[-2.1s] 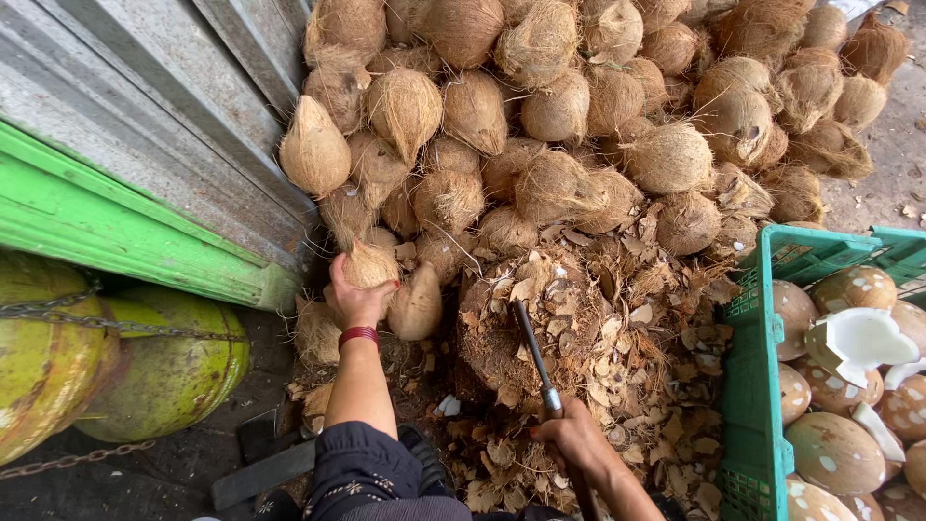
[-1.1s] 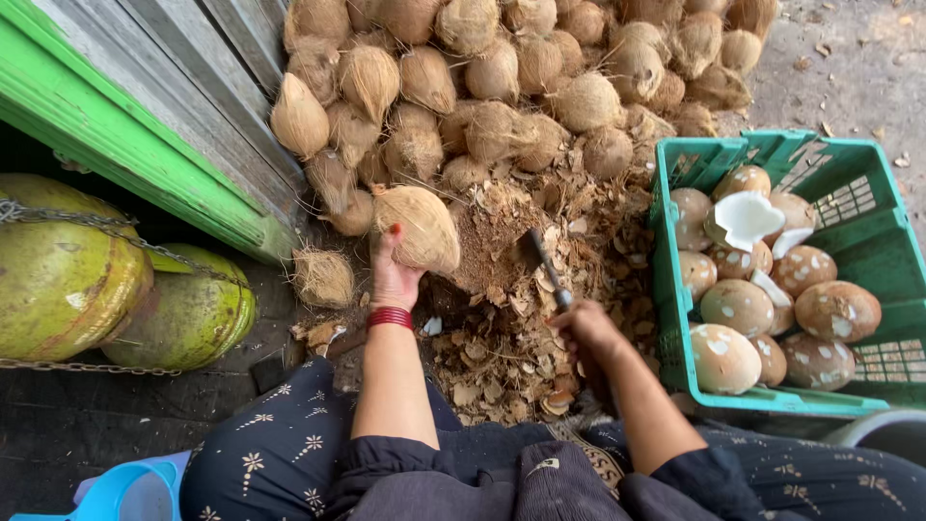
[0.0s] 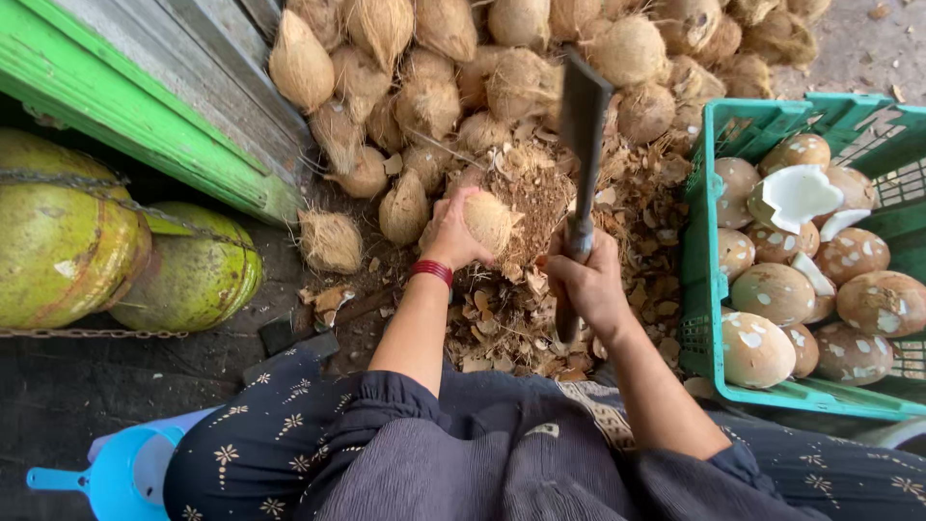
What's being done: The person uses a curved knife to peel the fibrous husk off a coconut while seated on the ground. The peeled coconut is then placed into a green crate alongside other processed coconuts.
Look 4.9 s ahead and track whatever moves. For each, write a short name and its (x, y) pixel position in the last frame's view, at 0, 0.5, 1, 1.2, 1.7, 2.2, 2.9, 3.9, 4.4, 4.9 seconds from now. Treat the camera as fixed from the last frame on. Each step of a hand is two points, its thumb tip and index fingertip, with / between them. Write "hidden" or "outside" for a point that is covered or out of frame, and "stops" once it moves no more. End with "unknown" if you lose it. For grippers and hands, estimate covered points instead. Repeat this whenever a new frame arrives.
coconut with pale fibrous husk: (480, 224) (494, 235) (488, 222) (490, 232) (483, 237) (482, 239) (476, 241) (458, 248) (454, 253) (451, 256)
wooden-handled cleaver knife: (580, 232) (560, 278) (603, 225) (557, 271) (627, 260) (581, 238) (575, 240) (523, 294) (525, 262) (519, 296)
left hand: (492, 264)/(477, 193) (508, 275)/(487, 191) (511, 259)/(466, 197) (499, 274)/(488, 205) (496, 277)/(483, 209) (498, 254)/(464, 221) (499, 268)/(477, 208) (489, 262)/(439, 224) (490, 262)/(432, 214) (485, 269)/(438, 232)
right hand: (545, 263)/(552, 261) (548, 307)/(555, 301) (569, 266)/(587, 268) (536, 287)/(533, 286) (572, 269)/(573, 264) (552, 282)/(555, 280) (551, 267)/(554, 262) (526, 323)/(522, 325) (518, 299)/(522, 295) (533, 320)/(529, 321)

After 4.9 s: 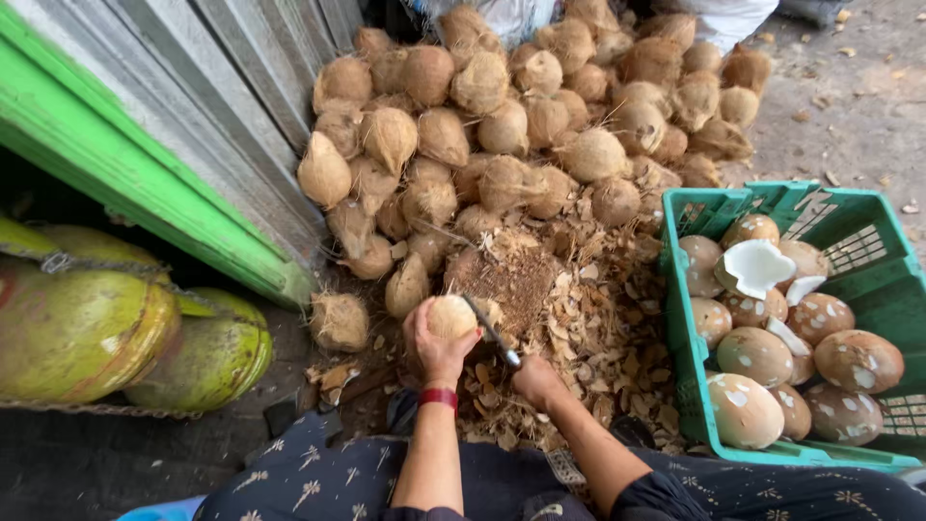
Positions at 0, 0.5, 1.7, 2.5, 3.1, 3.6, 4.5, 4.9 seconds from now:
coconut with pale fibrous husk: (449, 321) (442, 330) (320, 264) (443, 306) (407, 291) (446, 306) (454, 286) (450, 286)
wooden-handled cleaver knife: (512, 357) (508, 345) (509, 330) (516, 296) (524, 334) (544, 367) (509, 259) (509, 259)
strip of husk fibre: hidden hidden (492, 309) (496, 306) (486, 376) hidden hidden hidden
left hand: (480, 331)/(436, 299) (471, 343)/(423, 313) (322, 274)/(315, 252) (436, 302)/(428, 301) (399, 291)/(394, 285) (472, 307)/(418, 293) (481, 289)/(429, 269) (476, 279)/(429, 265)
right hand: (527, 380)/(523, 382) (513, 368)/(511, 359) (507, 357)/(508, 354) (510, 325)/(514, 293) (537, 368)/(520, 344) (547, 405)/(549, 391) (520, 395)/(499, 378) (618, 348)/(612, 329)

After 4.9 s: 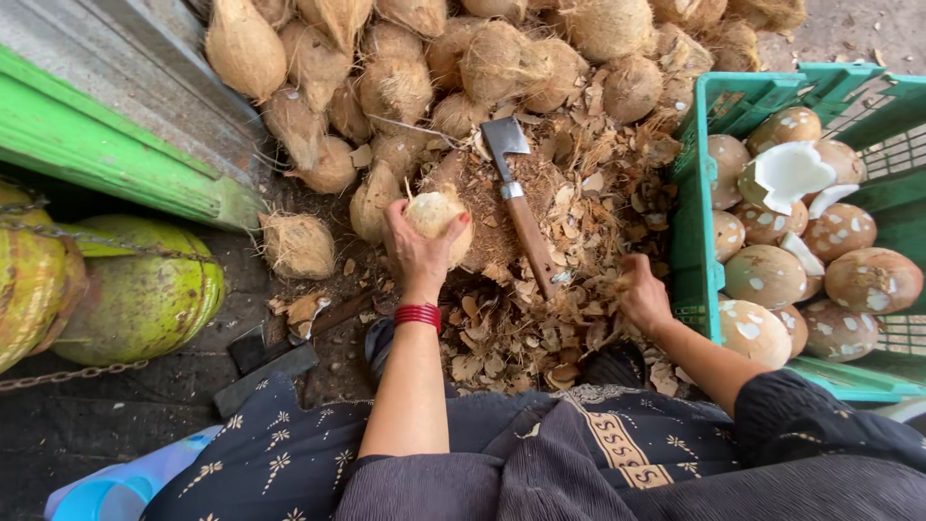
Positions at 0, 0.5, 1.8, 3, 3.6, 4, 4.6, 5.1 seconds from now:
coconut with pale fibrous husk: (437, 227) (454, 221) (441, 234) (473, 265) (458, 261) (444, 264) (464, 263) (463, 266)
wooden-handled cleaver knife: (514, 195) (514, 195) (514, 195) (547, 280) (544, 319) (530, 330) (528, 318) (521, 322)
left hand: (469, 218)/(409, 200) (475, 223)/(440, 201) (474, 234)/(422, 203) (507, 297)/(449, 237) (487, 281)/(423, 221) (479, 299)/(433, 226) (482, 303)/(454, 226) (479, 304)/(451, 226)
right hand: (629, 288)/(623, 266) (590, 224)/(577, 204) outside (554, 342)/(555, 333) (533, 342)/(531, 336) (519, 358)/(524, 352) (518, 346)/(523, 343) (519, 353)/(528, 348)

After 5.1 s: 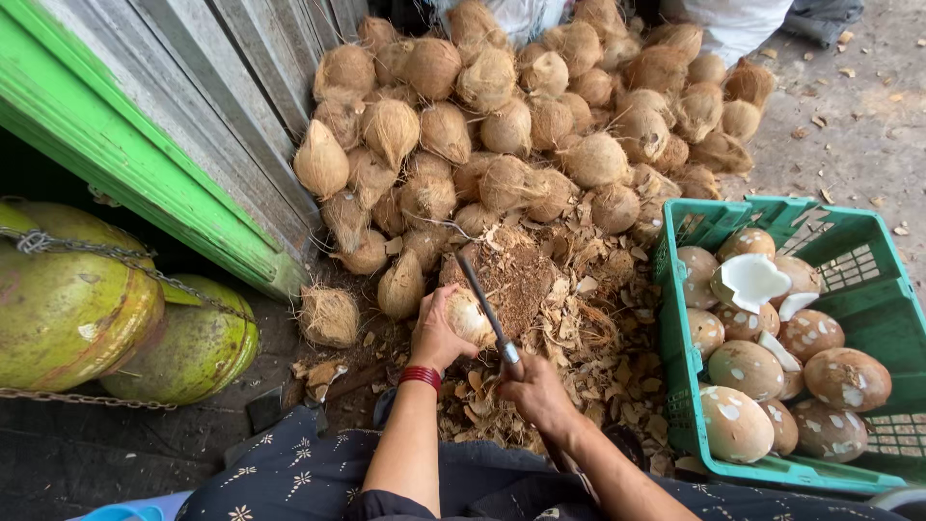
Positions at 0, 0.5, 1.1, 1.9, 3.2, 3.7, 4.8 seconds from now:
wooden-handled cleaver knife: (509, 353) (543, 327) (536, 358) (517, 348) (518, 354) (513, 354) (529, 357)
left hand: (478, 350)/(459, 283) (480, 355)/(466, 288) (493, 346)/(462, 284) (478, 348)/(460, 283) (494, 340)/(463, 286) (488, 338)/(464, 287) (499, 333)/(476, 285)
right hand: (510, 391)/(517, 385) (530, 371)/(533, 367) (512, 373)/(524, 381) (510, 385)/(517, 380) (512, 385)/(514, 379) (508, 395)/(514, 386) (523, 366)/(522, 362)

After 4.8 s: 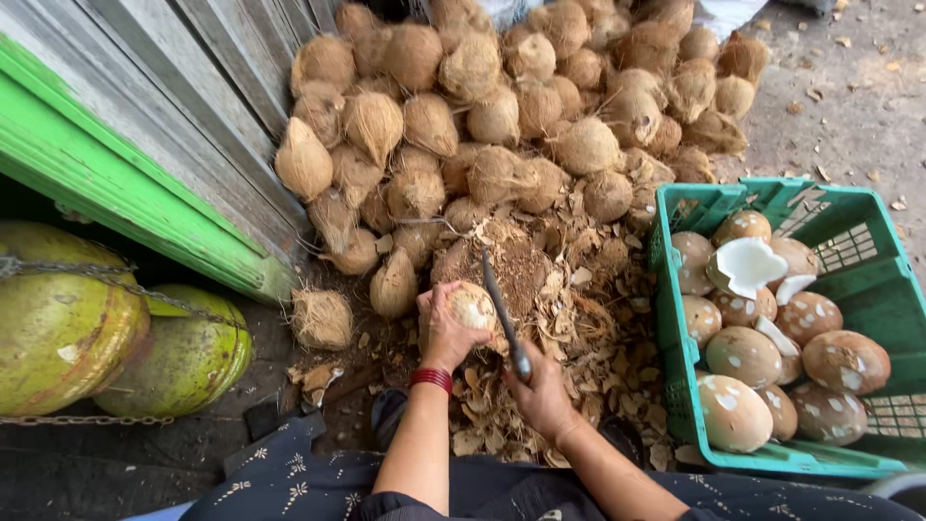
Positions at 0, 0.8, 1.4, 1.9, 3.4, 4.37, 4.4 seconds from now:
coconut with pale fibrous husk: (467, 310) (459, 319) (457, 318) (453, 316) (446, 320) (459, 320) (459, 315)
wooden-handled cleaver knife: (519, 359) (516, 359) (508, 344) (511, 337) (505, 357) (515, 349) (516, 344)
left hand: (490, 334)/(464, 286) (477, 340)/(446, 285) (476, 347)/(444, 292) (475, 343)/(440, 291) (470, 351)/(441, 295) (479, 339)/(452, 287) (480, 340)/(452, 288)
right hand: (515, 367)/(514, 364) (510, 391)/(515, 380) (502, 381)/(508, 381) (502, 379)/(513, 374) (504, 393)/(504, 391) (513, 380)/(511, 373) (514, 379)/(512, 371)

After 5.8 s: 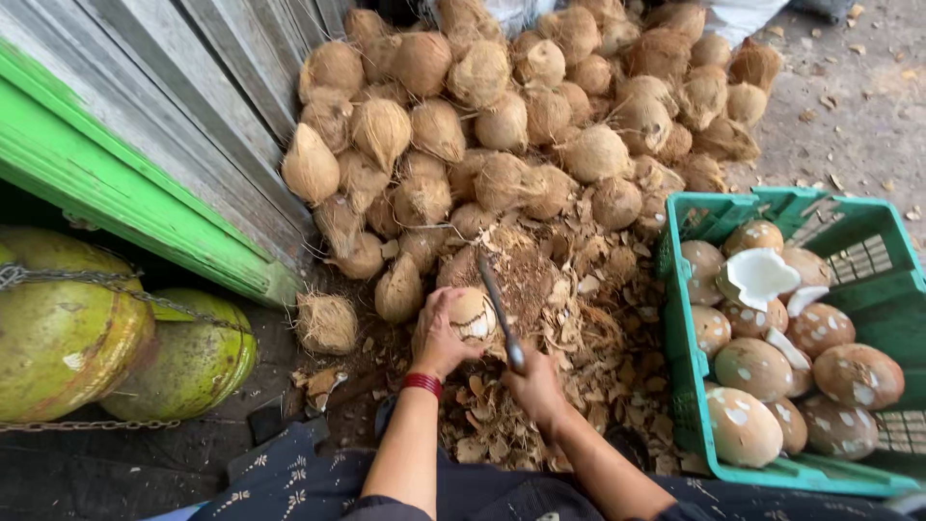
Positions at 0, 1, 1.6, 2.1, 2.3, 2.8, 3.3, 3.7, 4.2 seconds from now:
wooden-handled cleaver knife: (515, 353) (518, 367) (535, 354) (542, 339) (531, 368) (530, 366) (545, 345) (534, 331) (525, 336)
left hand: (478, 354)/(460, 297) (490, 358)/(471, 296) (495, 364)/(481, 302) (487, 359)/(484, 307) (492, 357)/(483, 303) (493, 356)/(486, 299) (493, 339)/(468, 283) (493, 336)/(464, 285) (494, 333)/(460, 281)
right hand: (518, 377)/(509, 363) (516, 386)/(514, 375) (519, 372)/(527, 372) (521, 369)/(528, 365) (526, 403)/(526, 388) (519, 397)/(519, 382) (521, 364)/(527, 366) (520, 367)/(528, 364) (511, 375)/(523, 371)

